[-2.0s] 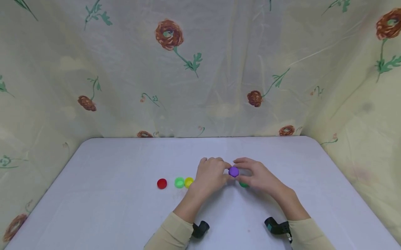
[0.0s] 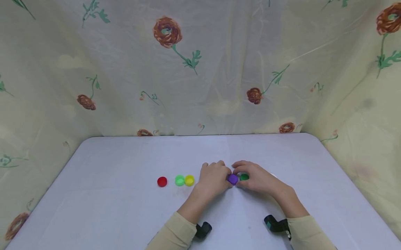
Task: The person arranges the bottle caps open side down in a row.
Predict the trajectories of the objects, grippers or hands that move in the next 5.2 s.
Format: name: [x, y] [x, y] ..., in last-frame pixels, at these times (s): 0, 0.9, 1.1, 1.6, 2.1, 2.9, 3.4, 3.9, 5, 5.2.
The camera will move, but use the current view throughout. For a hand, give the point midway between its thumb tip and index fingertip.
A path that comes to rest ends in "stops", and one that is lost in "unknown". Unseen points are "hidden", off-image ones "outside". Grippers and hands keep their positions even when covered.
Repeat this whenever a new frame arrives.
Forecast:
white bottle cap: hidden hidden hidden [217, 180] [215, 180] [215, 175] [216, 174] [217, 171] stops
left hand: [234, 176] [230, 174] [227, 175] [222, 175] [219, 175] [217, 170] stops
right hand: [237, 176] [233, 175] [231, 175] [228, 176] [223, 175] [221, 172] [221, 172] [223, 169] stops

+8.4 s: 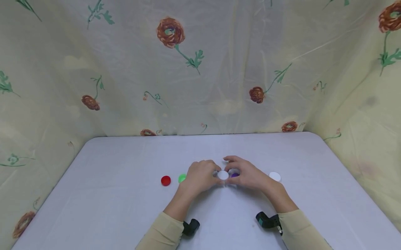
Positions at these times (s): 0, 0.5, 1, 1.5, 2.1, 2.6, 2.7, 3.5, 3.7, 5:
light blue bottle cap: [209, 180] [209, 180] [209, 180] [209, 180] [209, 180] [209, 180] [209, 180] [208, 179] [208, 178] [209, 170]
left hand: [225, 173] [226, 174] [225, 174] [225, 175] [222, 174] [216, 174] [215, 174] [211, 174] [210, 173] [211, 167]
right hand: [228, 174] [229, 176] [229, 176] [228, 175] [224, 175] [219, 174] [217, 174] [214, 174] [214, 174] [216, 167]

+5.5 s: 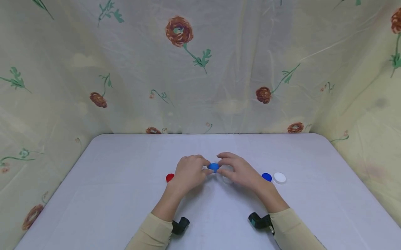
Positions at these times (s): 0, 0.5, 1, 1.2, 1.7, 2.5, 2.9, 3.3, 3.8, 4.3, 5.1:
light blue bottle cap: [214, 167] [215, 168] [216, 168] [216, 168] [215, 170] [214, 171] [214, 172] [214, 174] [215, 177] stops
left hand: [215, 165] [217, 166] [220, 164] [220, 165] [219, 166] [217, 168] [217, 170] [217, 171] stops
right hand: [221, 167] [221, 167] [223, 166] [222, 166] [221, 168] [219, 169] [220, 171] [219, 173] stops

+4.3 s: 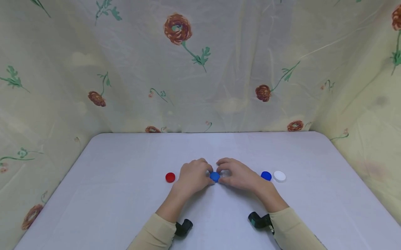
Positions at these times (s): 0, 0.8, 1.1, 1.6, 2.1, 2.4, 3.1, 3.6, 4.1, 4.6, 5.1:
left hand: [217, 173] [216, 173] [213, 173] [206, 174] [202, 174] [201, 174] [201, 174] [202, 173] [202, 172] [203, 169] [203, 167]
right hand: [221, 174] [218, 172] [215, 173] [212, 173] [207, 174] [206, 174] [204, 175] [203, 174] [205, 171] [206, 168] [206, 166]

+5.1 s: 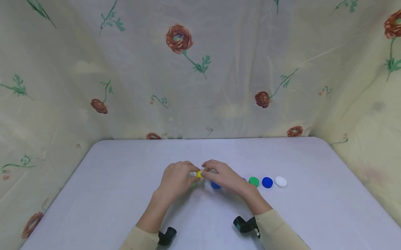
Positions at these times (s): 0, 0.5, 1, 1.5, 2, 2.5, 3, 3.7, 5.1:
yellow bottle cap: [199, 174] [199, 173] [199, 174] [200, 175] [200, 175] [201, 175] [200, 177] [200, 178] [203, 182]
left hand: [204, 173] [202, 172] [202, 173] [203, 174] [204, 173] [204, 172] [203, 174] [203, 175] [207, 180]
right hand: [207, 172] [206, 172] [207, 173] [208, 174] [209, 173] [209, 173] [207, 178] [206, 176] [209, 181]

